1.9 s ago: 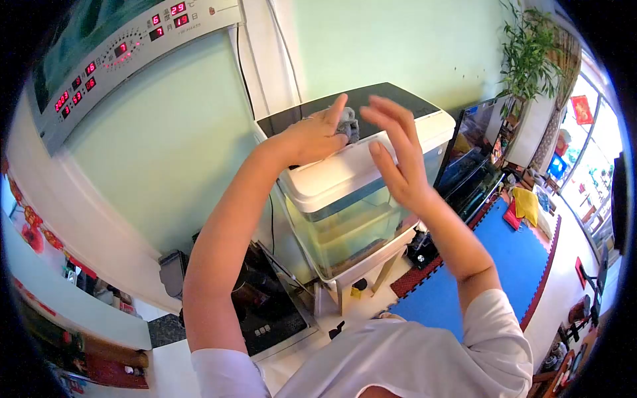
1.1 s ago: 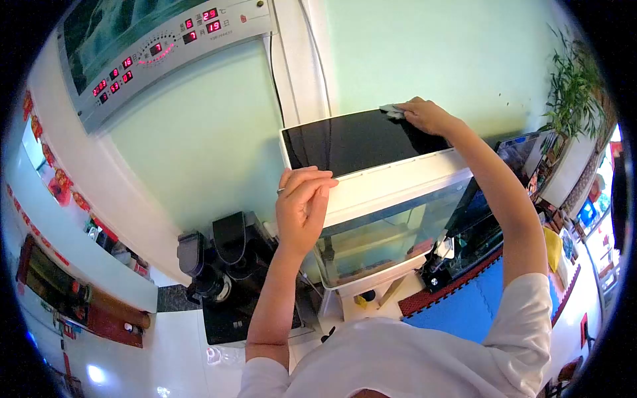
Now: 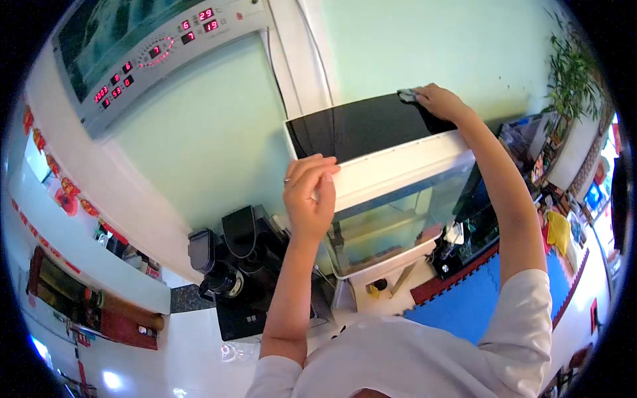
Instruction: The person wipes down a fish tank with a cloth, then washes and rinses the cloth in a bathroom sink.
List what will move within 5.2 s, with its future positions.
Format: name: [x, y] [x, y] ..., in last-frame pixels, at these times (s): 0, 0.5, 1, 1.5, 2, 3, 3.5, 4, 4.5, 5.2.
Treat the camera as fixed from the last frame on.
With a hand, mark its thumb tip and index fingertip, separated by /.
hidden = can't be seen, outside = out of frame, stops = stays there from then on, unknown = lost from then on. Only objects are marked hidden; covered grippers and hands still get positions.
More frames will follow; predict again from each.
gray cleaning cloth: [409, 96] [377, 144] [430, 142] [471, 149] [431, 162] [477, 165] [383, 224] [430, 212] [435, 234] [376, 270]
left hand: [326, 172]/[335, 170] [314, 173]/[318, 148] [317, 176]/[328, 161] [318, 174]/[331, 168] [307, 182]/[331, 168] [308, 184]/[331, 178] [312, 183]/[333, 178] [323, 217]/[292, 188] [330, 224]/[307, 196] [334, 233]/[312, 208]
right hand: [419, 96]/[414, 88] [379, 162]/[374, 145] [438, 160]/[433, 143] [466, 164]/[472, 154] [427, 183]/[431, 169] [462, 182]/[473, 170] [361, 242]/[367, 230] [413, 223]/[428, 211] [424, 236]/[434, 233] [372, 286]/[374, 275]

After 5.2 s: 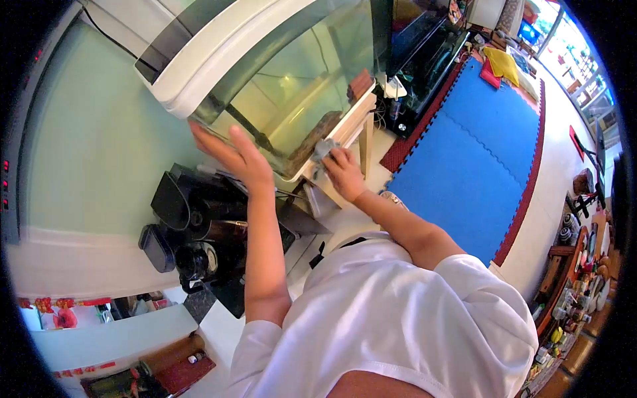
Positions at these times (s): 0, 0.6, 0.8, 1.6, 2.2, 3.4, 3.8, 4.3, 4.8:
gray cleaning cloth: [324, 152] [359, 135] [340, 158] [325, 200] [267, 227] [257, 286] [231, 268] [247, 318] [229, 360]
left hand: [231, 128]/[194, 121] [287, 180]/[272, 173] [287, 180]/[274, 172] [294, 211]/[291, 201] [263, 252]/[251, 237] [257, 310]/[249, 301] [242, 289]/[231, 282] [222, 347]/[224, 342] [209, 383]/[206, 374]
right hand: [331, 172]/[324, 159] [347, 143]/[351, 138] [334, 164]/[337, 158] [322, 199]/[317, 199] [302, 236]/[298, 234] [377, 280]/[372, 278] [363, 302]/[357, 299] [336, 328]/[334, 323] [295, 330]/[297, 327]

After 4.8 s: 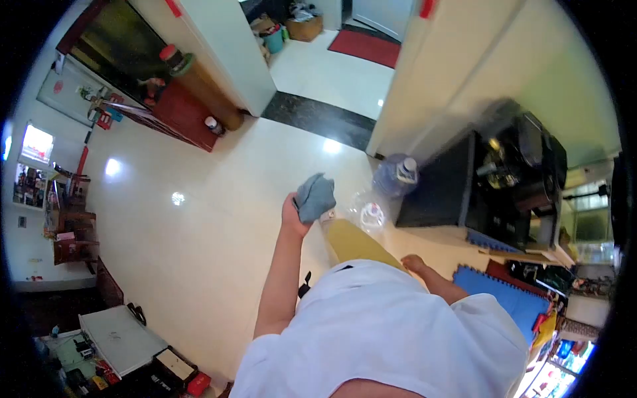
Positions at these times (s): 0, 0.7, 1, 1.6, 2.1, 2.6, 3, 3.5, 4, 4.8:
gray cleaning cloth: [316, 198] [248, 136] [252, 105] [276, 22] outside [249, 4] [249, 4] [249, 4] [249, 7] [243, 0]
left hand: [298, 194]/[313, 184] [234, 111]/[241, 104] [241, 80]/[244, 74] [264, 1]/outside outside outside outside outside [259, 9]/[256, 10] [245, 3]/[240, 5]
right hand: [400, 266]/[400, 265] [348, 119]/[348, 120] [338, 93]/[339, 95] [359, 80]/[360, 83] outside outside outside outside outside outside

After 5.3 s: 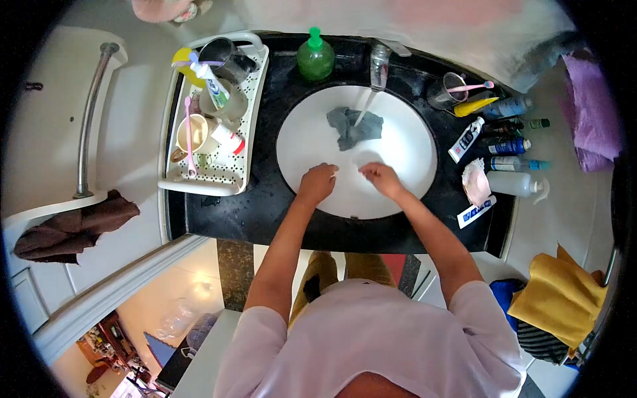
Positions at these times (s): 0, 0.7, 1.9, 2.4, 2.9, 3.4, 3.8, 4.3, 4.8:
gray cleaning cloth: [353, 126] [344, 125] [362, 113] [356, 117] [350, 122] [312, 107] [370, 179] [306, 142] [426, 156]
left hand: [331, 180]/[334, 171] [336, 148]/[330, 137] [365, 120]/[357, 112] [355, 109]/[354, 112] [337, 138]/[333, 126] [299, 164]/[300, 157] stops
right hand: [364, 173]/[361, 172] [352, 130]/[351, 124] [364, 106]/[354, 109] [365, 117]/[357, 119] [364, 133]/[366, 115] [313, 99]/[318, 96] [366, 202]/[366, 196] [300, 156]/[296, 146] [424, 174]/[425, 169]

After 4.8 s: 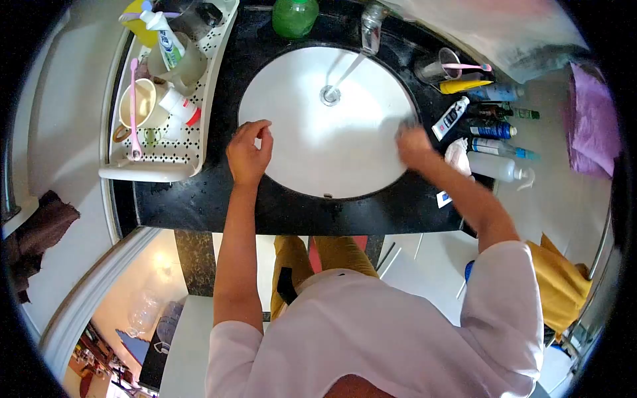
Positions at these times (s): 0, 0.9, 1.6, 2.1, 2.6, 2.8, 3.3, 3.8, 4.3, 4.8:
gray cleaning cloth: [407, 130] [315, 136] [346, 110] [356, 97] [305, 61] [253, 111] [361, 96] [358, 91] [272, 155] [378, 97]
left hand: [267, 130]/[267, 123] [270, 130]/[272, 125] [271, 131]/[273, 126] [272, 130]/[274, 127] [255, 127]/[259, 119] [251, 126]/[252, 115] [261, 125]/[260, 112] [260, 127]/[259, 114] [263, 124]/[261, 114] [325, 117]/[325, 105]
right hand: [404, 149]/[404, 144] [316, 149]/[307, 137] [340, 120]/[337, 109] [347, 105]/[343, 96] [312, 52]/[319, 51] [248, 111]/[250, 105] [348, 102]/[349, 90] [345, 100]/[350, 81] [265, 162]/[263, 147] [375, 111]/[370, 100]

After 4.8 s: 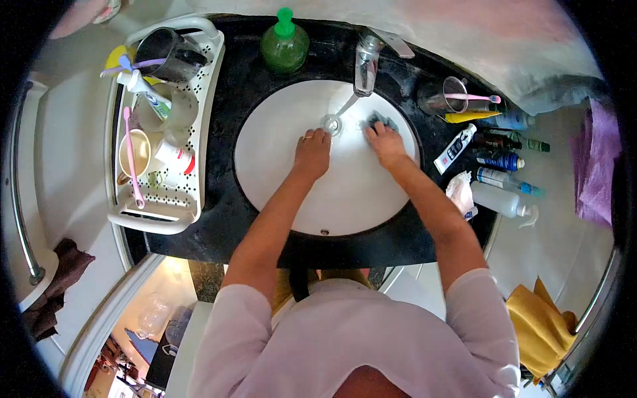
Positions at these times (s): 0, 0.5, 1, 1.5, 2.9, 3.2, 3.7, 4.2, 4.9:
gray cleaning cloth: [380, 125] [353, 129] [331, 123] [335, 133] [320, 111] [333, 118] [335, 98] [336, 108] [341, 123]
left hand: [324, 149]/[324, 137] [332, 121]/[333, 116] [322, 109]/[319, 104] [326, 101]/[329, 101] [316, 101]/[313, 98] [327, 111]/[322, 103] [306, 93]/[302, 84] [316, 96]/[321, 94] [336, 100]/[329, 101]
right hand: [376, 141]/[372, 129] [362, 118]/[359, 116] [336, 112]/[327, 107] [336, 110]/[327, 107] [324, 148]/[328, 143] [334, 119]/[332, 110] [361, 97]/[358, 99] [360, 98]/[352, 98] [347, 108]/[335, 107]

